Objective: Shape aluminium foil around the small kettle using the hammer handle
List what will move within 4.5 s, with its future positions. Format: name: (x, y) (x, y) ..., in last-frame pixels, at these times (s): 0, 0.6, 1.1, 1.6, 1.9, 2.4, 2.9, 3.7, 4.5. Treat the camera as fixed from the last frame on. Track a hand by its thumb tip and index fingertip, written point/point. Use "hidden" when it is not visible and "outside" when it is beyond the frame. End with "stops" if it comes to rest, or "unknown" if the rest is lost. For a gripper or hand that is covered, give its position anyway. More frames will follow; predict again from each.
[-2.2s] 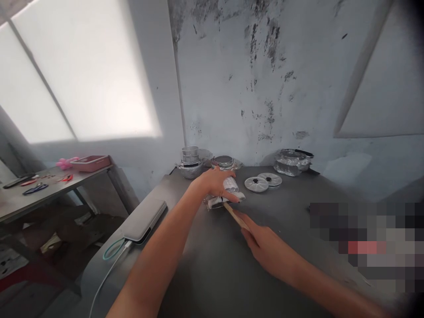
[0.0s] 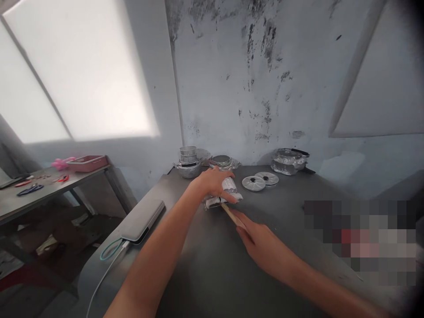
right hand: (241, 227)/(229, 206) (242, 225)/(233, 203) (242, 224)/(231, 204) (241, 226)/(231, 205) (241, 225)/(229, 205) (242, 226)/(230, 204) (241, 225)/(230, 204) (241, 224)/(230, 204) (236, 227)/(231, 223)

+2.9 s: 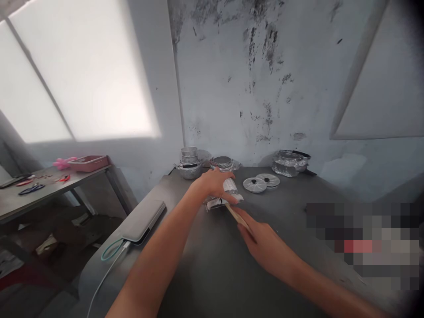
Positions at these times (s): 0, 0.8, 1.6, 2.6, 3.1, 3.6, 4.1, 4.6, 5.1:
wooden hammer handle: (242, 222) (241, 223) (239, 229) (245, 243) (248, 235) (245, 240) stops
right hand: (242, 227)/(231, 205) (242, 225)/(231, 205) (237, 228)/(232, 224) (237, 228)/(234, 241) (240, 222)/(238, 238) (238, 227)/(240, 246) (238, 229)/(241, 249) (238, 227)/(240, 247) (239, 227)/(240, 245)

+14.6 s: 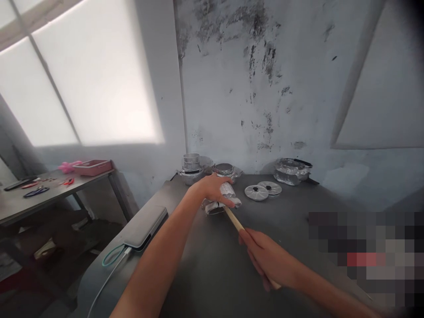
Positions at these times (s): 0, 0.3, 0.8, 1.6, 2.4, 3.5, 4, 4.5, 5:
wooden hammer handle: (250, 245) (248, 246) (246, 246) (248, 246) (252, 246) (246, 254) (246, 252) (247, 253) (245, 257)
right hand: (242, 231)/(241, 249) (242, 232)/(242, 250) (240, 233)/(240, 251) (241, 234)/(242, 254) (236, 229)/(242, 249) (233, 242)/(235, 257) (234, 240)/(233, 252) (235, 240)/(234, 255) (234, 243)/(234, 257)

